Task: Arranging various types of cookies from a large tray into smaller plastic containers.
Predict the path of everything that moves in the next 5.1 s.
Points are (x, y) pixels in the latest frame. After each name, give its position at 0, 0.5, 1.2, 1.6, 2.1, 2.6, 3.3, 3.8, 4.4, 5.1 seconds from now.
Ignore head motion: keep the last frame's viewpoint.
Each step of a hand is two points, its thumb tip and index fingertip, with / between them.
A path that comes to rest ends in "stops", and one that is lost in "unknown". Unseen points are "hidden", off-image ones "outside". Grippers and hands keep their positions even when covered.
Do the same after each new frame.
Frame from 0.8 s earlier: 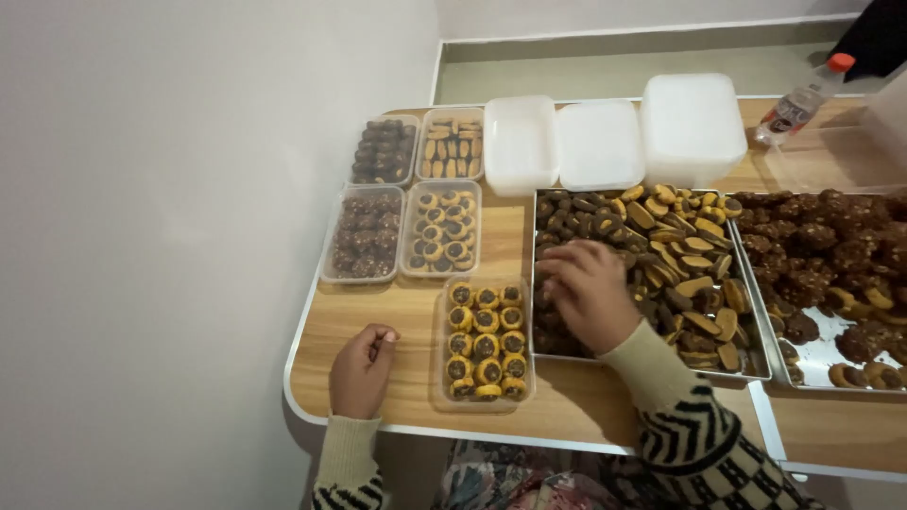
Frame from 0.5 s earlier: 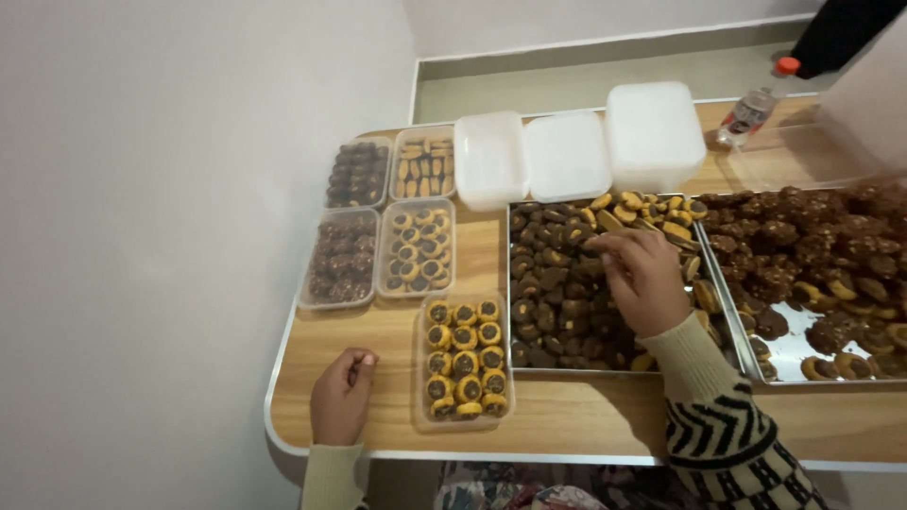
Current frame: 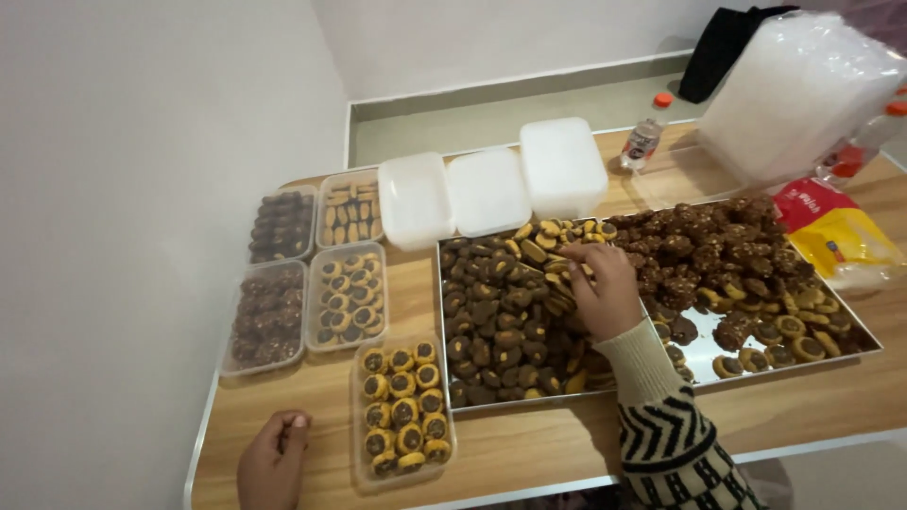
right hand: (573, 263)/(562, 253) (593, 254)/(583, 245) (618, 258)/(596, 238) (590, 252)/(599, 232) (587, 254)/(592, 239) (593, 255)/(610, 229) (598, 243)/(602, 229) (589, 244)/(597, 234) stops

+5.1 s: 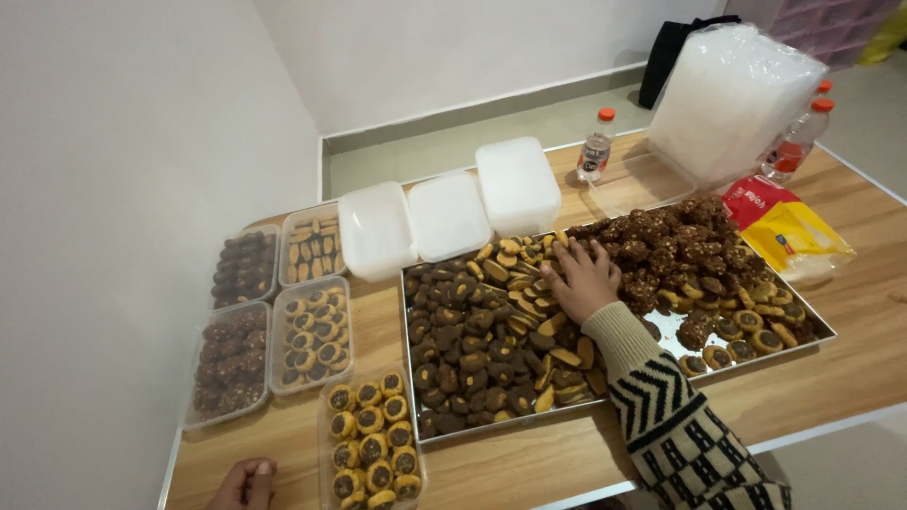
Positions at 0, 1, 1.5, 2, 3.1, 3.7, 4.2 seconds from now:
round yellow cookie with chocolate center: hidden hidden hidden (567, 239) (492, 348) stops
right hand: (544, 265)/(554, 244) (548, 265)/(558, 250) (548, 250)/(551, 238) (565, 244)/(567, 232) (494, 349)/(485, 337) (546, 272)/(543, 255) (529, 294)/(523, 280)

